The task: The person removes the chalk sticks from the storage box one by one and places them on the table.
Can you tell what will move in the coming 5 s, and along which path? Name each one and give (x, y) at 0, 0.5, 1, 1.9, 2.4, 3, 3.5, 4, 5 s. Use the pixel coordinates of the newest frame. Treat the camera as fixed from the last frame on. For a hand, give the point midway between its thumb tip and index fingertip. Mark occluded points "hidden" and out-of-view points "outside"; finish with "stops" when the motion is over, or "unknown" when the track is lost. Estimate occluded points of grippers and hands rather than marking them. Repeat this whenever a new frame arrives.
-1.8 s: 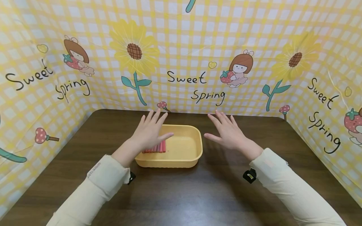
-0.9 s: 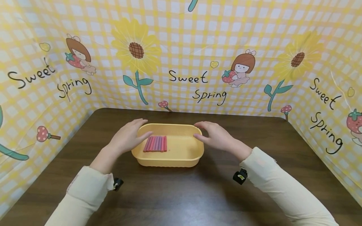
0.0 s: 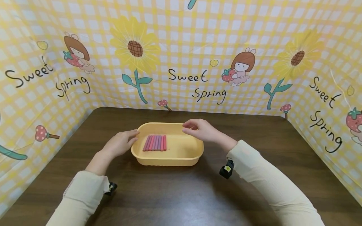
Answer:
reddish-pink chalk stick: (165, 143) (165, 143) (165, 143) (165, 143) (165, 143) (165, 143) (165, 143) (165, 142) (166, 134)
right hand: (176, 128) (169, 120) (163, 124) (159, 130) (160, 136) (160, 140) (160, 141) (160, 142) (162, 134)

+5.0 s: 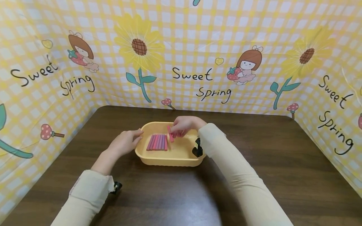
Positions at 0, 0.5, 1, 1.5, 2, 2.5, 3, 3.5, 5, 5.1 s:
reddish-pink chalk stick: (170, 134) (174, 129) (182, 128) (189, 129) (197, 129) (212, 130) (223, 135) (223, 143) (218, 148) (218, 148)
right hand: (166, 134) (170, 129) (176, 129) (183, 130) (191, 130) (206, 130) (217, 136) (217, 144) (213, 148) (213, 148)

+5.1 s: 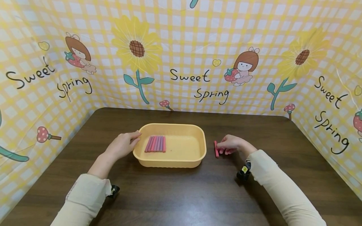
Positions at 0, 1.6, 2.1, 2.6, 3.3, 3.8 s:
right hand: (211, 149) (209, 136) (200, 132) (188, 132) (175, 132) (169, 130)

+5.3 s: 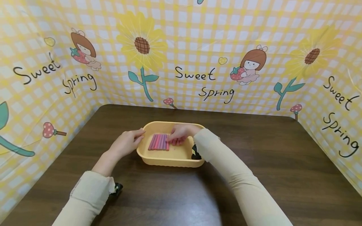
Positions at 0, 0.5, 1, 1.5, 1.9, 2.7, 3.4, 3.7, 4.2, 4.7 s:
bright pink chalk stick: (168, 143) (168, 142) (169, 141) (173, 134) (177, 130) (190, 129) (204, 131) (210, 133) (218, 136) (223, 141)
right hand: (164, 141) (163, 142) (165, 140) (168, 134) (172, 131) (184, 130) (197, 131) (203, 133) (211, 136) (217, 141)

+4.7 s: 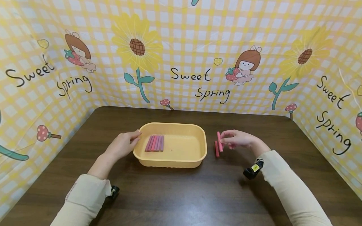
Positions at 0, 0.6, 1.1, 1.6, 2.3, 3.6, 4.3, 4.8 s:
right hand: (213, 141) (215, 146) (214, 147) (214, 147) (215, 144) (199, 132) (181, 131) (172, 130)

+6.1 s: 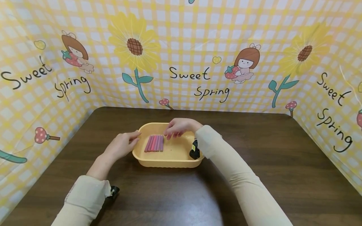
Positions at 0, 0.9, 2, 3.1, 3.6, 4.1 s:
light purple chalk stick: (162, 144) (162, 144) (163, 144) (171, 133) (178, 132) (186, 133)
right hand: (159, 134) (158, 142) (158, 143) (165, 133) (172, 132) (180, 133)

